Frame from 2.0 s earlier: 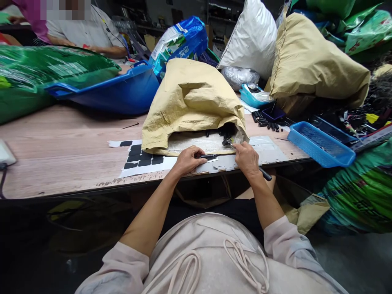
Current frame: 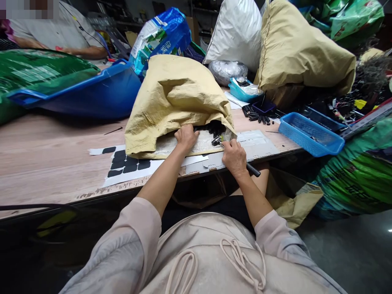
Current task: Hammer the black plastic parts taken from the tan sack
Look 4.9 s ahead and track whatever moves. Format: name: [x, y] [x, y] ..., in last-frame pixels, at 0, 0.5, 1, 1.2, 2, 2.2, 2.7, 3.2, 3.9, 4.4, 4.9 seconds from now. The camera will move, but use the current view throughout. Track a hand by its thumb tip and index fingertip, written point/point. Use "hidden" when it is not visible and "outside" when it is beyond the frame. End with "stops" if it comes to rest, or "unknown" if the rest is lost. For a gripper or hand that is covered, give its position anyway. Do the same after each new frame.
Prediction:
small hammer with black handle: [224, 145] [224, 145] [210, 153] [207, 155] [222, 144] stops
black plastic part: [196, 129] [196, 156] [196, 157] [195, 157] [196, 157] [196, 157] [212, 191] hidden hidden hidden hidden
left hand: [199, 132]/[195, 133] [196, 158]/[196, 156] [198, 159]/[198, 158] [197, 159]/[199, 157] [197, 159]/[196, 158] [196, 159]/[195, 157] [209, 196]/[211, 193] [206, 201]/[206, 197] [188, 131]/[182, 130] [189, 150]/[188, 149] [195, 156]/[194, 152]
right hand: [226, 148]/[222, 145] [227, 147]/[223, 144] [215, 154]/[208, 149] [210, 158]/[202, 153] [225, 146]/[219, 141] [228, 145]/[223, 142] [226, 147]/[224, 142] [226, 147]/[224, 142] [226, 147]/[223, 142] [226, 147]/[224, 142] [225, 146]/[220, 140]

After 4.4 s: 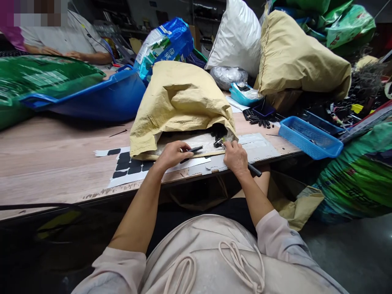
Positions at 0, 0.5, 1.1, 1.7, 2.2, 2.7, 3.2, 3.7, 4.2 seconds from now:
small hammer with black handle: [225, 146] [225, 146] [204, 155] [223, 145] stops
black plastic part: [194, 149] [199, 155] [192, 154] [199, 154] [218, 184] hidden hidden hidden hidden
black plastic part: hidden hidden hidden hidden hidden hidden hidden [179, 139] [197, 152]
left hand: [191, 153]/[190, 151] [197, 158]/[196, 154] [197, 157]/[195, 155] [197, 158]/[196, 155] [213, 185]/[213, 183] [209, 201]/[206, 198] [189, 138]/[186, 142] [183, 141]/[180, 141] [197, 155]/[197, 154]
right hand: [227, 150]/[225, 145] [226, 149]/[222, 143] [208, 157]/[200, 151] [224, 148]/[220, 144] [226, 149]/[224, 145] stops

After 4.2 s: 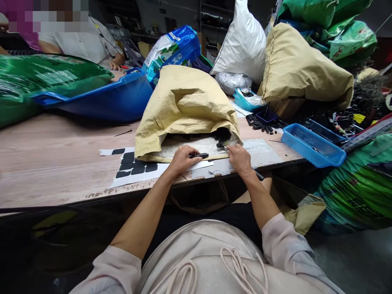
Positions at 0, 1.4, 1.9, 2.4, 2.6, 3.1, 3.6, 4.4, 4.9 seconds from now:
small hammer with black handle: [228, 149] [227, 150] [226, 151] [226, 151] [226, 151] [226, 151] [226, 151] [218, 152] [211, 156]
black plastic part: [200, 155] [200, 155] [215, 201] hidden hidden hidden hidden hidden hidden
black plastic part: hidden hidden hidden hidden hidden hidden [185, 141] [200, 156] [202, 156]
left hand: [200, 158]/[200, 157] [200, 159]/[199, 156] [216, 206]/[215, 203] unknown
right hand: [230, 152]/[225, 148] [229, 152]/[225, 149] [228, 152]/[225, 150] [228, 152]/[225, 149] [228, 152]/[225, 149] [228, 152]/[225, 150] [227, 152]/[224, 150] [220, 154]/[214, 149] [214, 158]/[207, 153]

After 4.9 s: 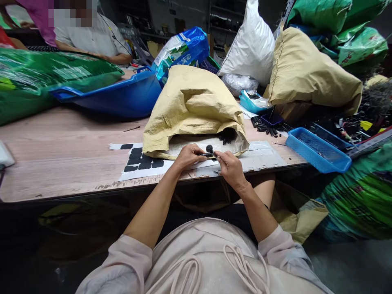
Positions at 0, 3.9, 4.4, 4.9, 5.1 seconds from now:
small hammer with black handle: [216, 155] [230, 153] stops
left hand: [206, 158]/[206, 156] [225, 117]/[226, 120] unknown
right hand: [218, 157]/[212, 152] [232, 155]/[229, 151] stops

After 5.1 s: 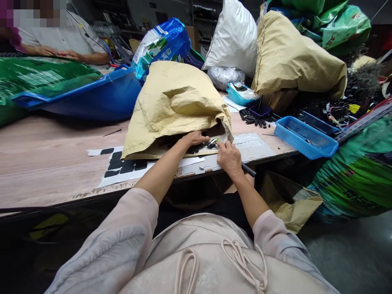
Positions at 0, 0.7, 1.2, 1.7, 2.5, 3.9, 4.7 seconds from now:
small hammer with black handle: [219, 146] [221, 146] [222, 148] [213, 157] [207, 160] [223, 149] [222, 149]
black plastic part: hidden [189, 146] [197, 155] [196, 158] [194, 159] hidden hidden
left hand: [209, 139]/[207, 132] [193, 146]/[189, 148] [195, 158]/[195, 157] [196, 162]/[196, 158] [195, 161]/[196, 158] [198, 194]/[197, 195] [183, 148]/[178, 150]
right hand: [220, 149]/[218, 145] [221, 149]/[221, 145] [224, 152]/[222, 148] [216, 161]/[211, 154] [214, 166]/[204, 156] [224, 156]/[219, 148] [223, 155]/[219, 148]

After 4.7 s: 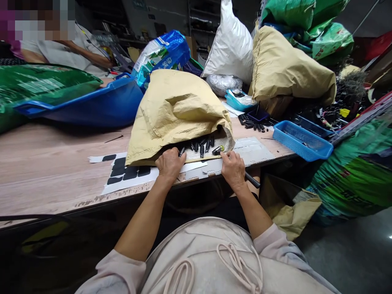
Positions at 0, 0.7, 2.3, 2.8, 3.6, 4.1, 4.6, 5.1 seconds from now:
small hammer with black handle: [223, 154] [217, 160] [226, 153] [226, 152] [221, 156] [201, 164] [213, 157] [226, 150]
black plastic part: [182, 151] [197, 164] hidden hidden hidden hidden hidden hidden
black plastic part: hidden hidden hidden [202, 148] [196, 164] [188, 165] [194, 165] [211, 196]
left hand: [184, 153]/[179, 156] [197, 167]/[197, 164] [198, 207]/[202, 202] [209, 153]/[201, 151] [195, 168]/[195, 166] [195, 167]/[194, 166] [194, 168]/[193, 165] [209, 199]/[211, 195]
right hand: [224, 160]/[220, 153] [218, 161]/[211, 156] [229, 157]/[223, 152] [227, 157]/[222, 152] [222, 158]/[216, 152] [208, 168]/[198, 163] [217, 160]/[209, 154] [227, 155]/[222, 152]

